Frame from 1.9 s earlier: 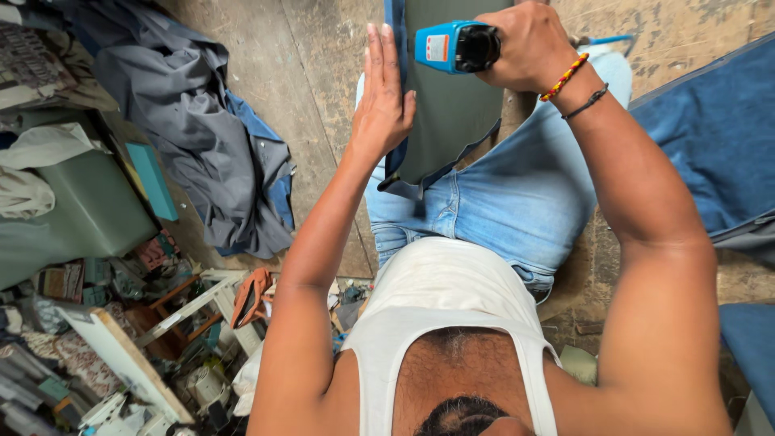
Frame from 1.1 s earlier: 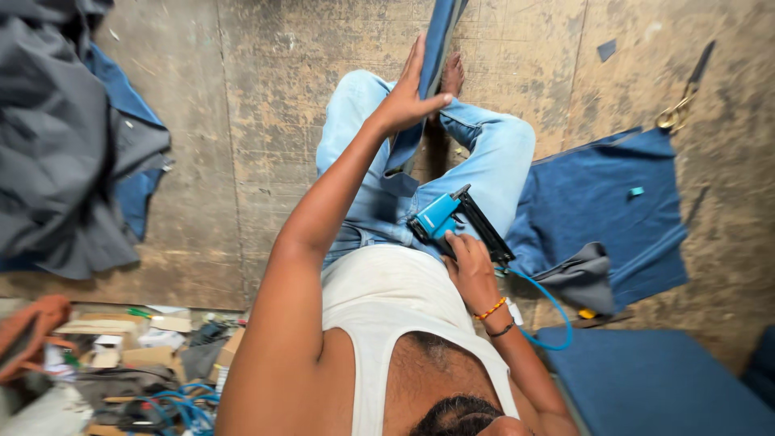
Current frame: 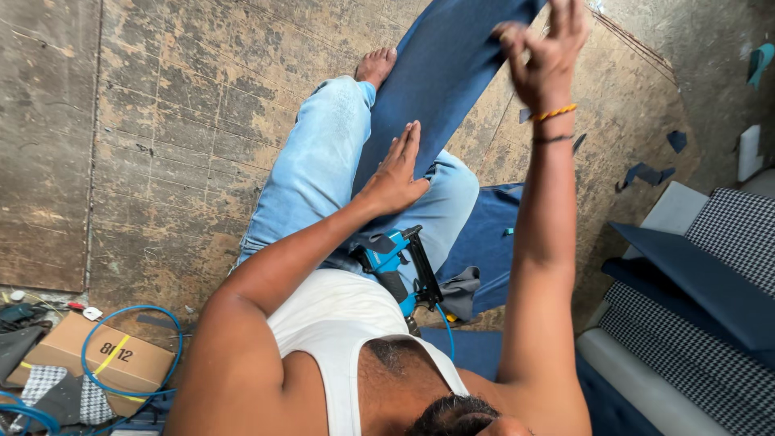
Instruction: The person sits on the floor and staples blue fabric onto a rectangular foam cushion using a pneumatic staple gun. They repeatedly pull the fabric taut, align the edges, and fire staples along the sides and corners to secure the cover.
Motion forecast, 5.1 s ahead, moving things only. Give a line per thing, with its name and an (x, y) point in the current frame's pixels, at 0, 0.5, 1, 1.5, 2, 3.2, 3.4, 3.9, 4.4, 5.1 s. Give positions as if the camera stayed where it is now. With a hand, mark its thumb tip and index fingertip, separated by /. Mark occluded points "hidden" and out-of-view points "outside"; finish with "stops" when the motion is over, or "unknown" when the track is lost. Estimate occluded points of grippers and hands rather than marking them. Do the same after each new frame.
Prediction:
foam cushion panel with blue fabric cover: (442, 73) (441, 68) (405, 137) (397, 135) (397, 144) (395, 137) (398, 141) (395, 137) (399, 143) (377, 164)
left hand: (424, 180)/(412, 122) (423, 177)/(412, 118) (382, 132)/(388, 114) (371, 150)/(384, 120) (374, 179)/(369, 135) (381, 119)/(390, 88) (391, 141)/(397, 96) (375, 125)/(385, 92) (366, 158)/(379, 120) (345, 155)/(365, 112)

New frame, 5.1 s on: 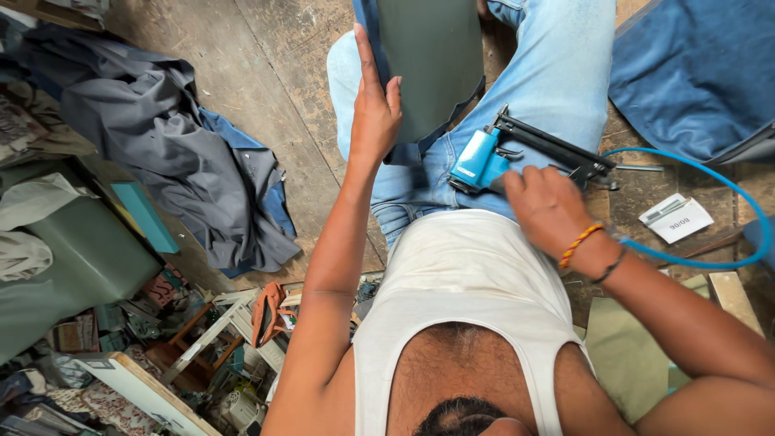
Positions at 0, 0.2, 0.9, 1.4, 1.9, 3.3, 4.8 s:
blue pneumatic staple gun: (515, 157) (531, 146) (449, 89) (446, 82) (537, 75) (512, 157) (512, 157)
foam cushion panel with blue fabric cover: (424, 61) (420, 63) (408, 34) (408, 32) (418, 39) (417, 47) (414, 73)
left hand: (395, 79)/(354, 29) (393, 83)/(351, 34) (384, 104)/(346, 49) (386, 103)/(346, 47) (407, 78)/(351, 31) (405, 46)/outside (415, 117)/(386, 89)
right hand: (514, 193)/(516, 182) (540, 175)/(542, 140) (448, 89)/(438, 68) (447, 79)/(440, 56) (546, 135)/(534, 92) (441, 86)/(435, 85) (438, 115)/(428, 107)

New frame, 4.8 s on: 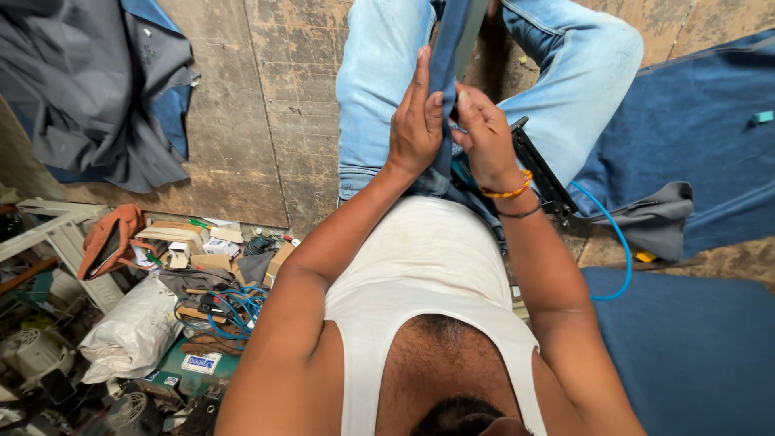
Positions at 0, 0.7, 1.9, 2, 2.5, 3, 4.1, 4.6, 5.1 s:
blue pneumatic staple gun: (530, 172) (530, 172) (530, 172) (530, 172) (530, 172) (511, 172) (507, 103) (507, 99) (688, 52)
foam cushion panel with blue fabric cover: (455, 48) (460, 42) (456, 41) (459, 34) (464, 40) (464, 56) (463, 26) (461, 28) outside
left hand: (437, 94)/(419, 50) (415, 28)/(441, 2) outside outside (439, 69)/(433, 12) (437, 75)/(431, 17) (416, 85)/(419, 10) (414, 88)/(417, 12) (450, 69)/outside
right hand: (459, 102)/(448, 89) (452, 76)/(448, 94) (444, 74)/(441, 95) (445, 73)/(441, 95) (440, 77)/(437, 95) (481, 207)/(503, 198) (495, 113)/(494, 85) (490, 106)/(492, 84) (668, 86)/(711, 58)

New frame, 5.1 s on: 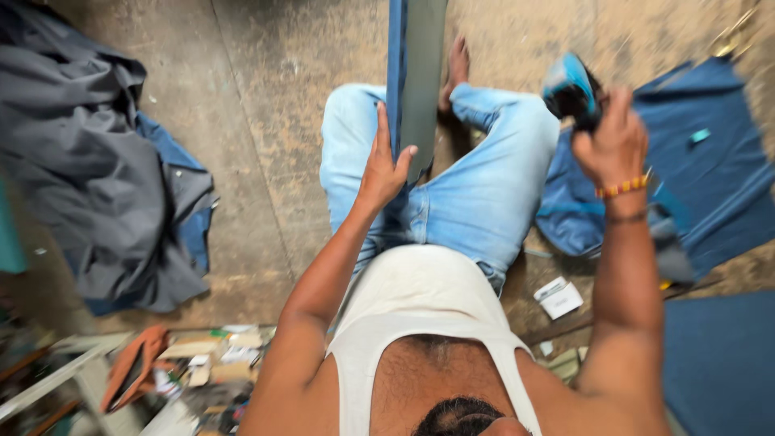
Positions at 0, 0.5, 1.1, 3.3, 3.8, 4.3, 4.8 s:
blue pneumatic staple gun: (579, 99) (598, 220) (472, 220) (482, 222) stops
foam cushion panel with blue fabric cover: (414, 79) (414, 29) outside (129, 31) (197, 60) (297, 82) (316, 109)
left hand: (410, 149)/(377, 106) (418, 141)/(394, 106) (427, 65)/(394, 26) (176, 105)/(198, 46) (253, 97)/(257, 96) (274, 115)/(266, 78) (302, 132)/(297, 119)
right hand: (581, 126)/(602, 100) (575, 232)/(612, 220) (472, 248)/(471, 228) unknown

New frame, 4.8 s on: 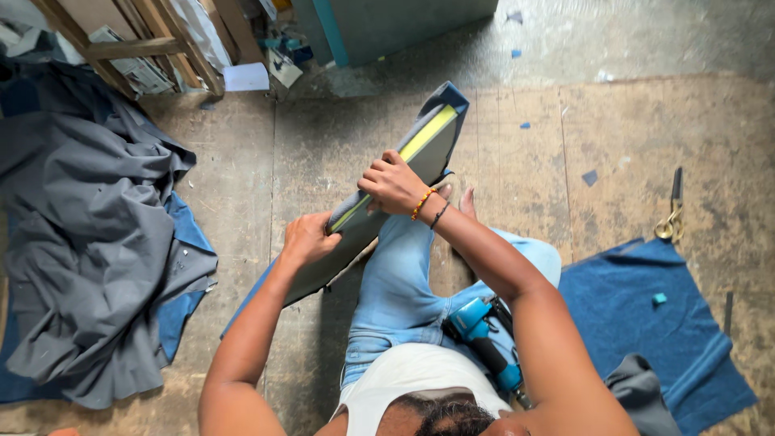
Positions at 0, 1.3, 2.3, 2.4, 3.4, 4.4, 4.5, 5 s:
foam cushion panel with blue fabric cover: (357, 218) (377, 219) (396, 199) (391, 215) (399, 213) (397, 203) (392, 204) (383, 218)
left hand: (338, 234)/(336, 223) (394, 182)/(392, 173) (409, 197)/(411, 189) (407, 190)/(405, 188) (467, 129)/(482, 119) (456, 129)/(469, 123) (453, 128)/(467, 116) (449, 143)/(452, 113)
right hand: (371, 211)/(369, 190) (468, 117)/(468, 109) (477, 108)/(463, 124) (480, 114)/(464, 129) (476, 143)/(463, 146) (472, 129)/(460, 136) (471, 129)/(457, 136) (462, 138)/(451, 137)

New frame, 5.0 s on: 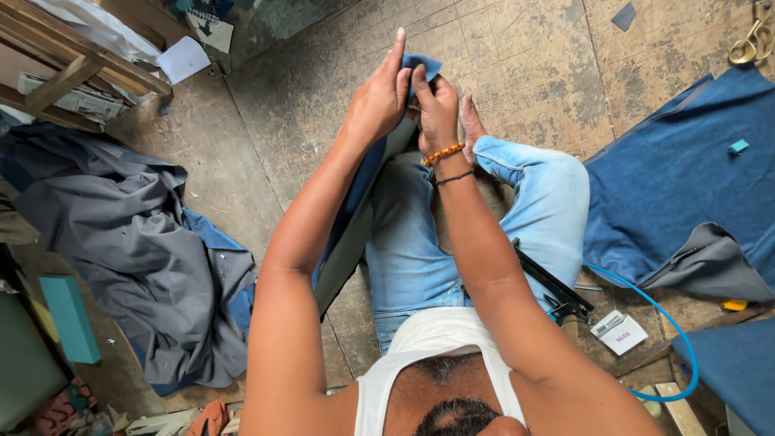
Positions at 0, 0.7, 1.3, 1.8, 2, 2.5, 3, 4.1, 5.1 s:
blue pneumatic staple gun: (547, 285) (547, 285) (547, 285) (547, 285) (547, 285) (547, 285) (547, 285) (548, 202) (423, 88)
foam cushion panel with blue fabric cover: (363, 194) (360, 193) (362, 191) (363, 192) (366, 189) (370, 188) (366, 175) (372, 147) (356, 156)
left hand: (409, 69)/(398, 26) (400, 65)/(381, 21) (401, 62)/(381, 15) (408, 58)/(385, 10) (408, 57)/(390, 8) (411, 50)/(385, 10) (406, 49)/(381, 58) (388, 52)/(365, 56) (377, 77)/(369, 73)
right hand: (418, 62)/(405, 64) (409, 80)/(409, 57) (403, 69)/(400, 44) (407, 47)/(403, 46) (410, 54)/(395, 60) (413, 23)/(405, 48) (408, 37)/(398, 54) (556, 231)/(563, 186) (427, 97)/(429, 77)

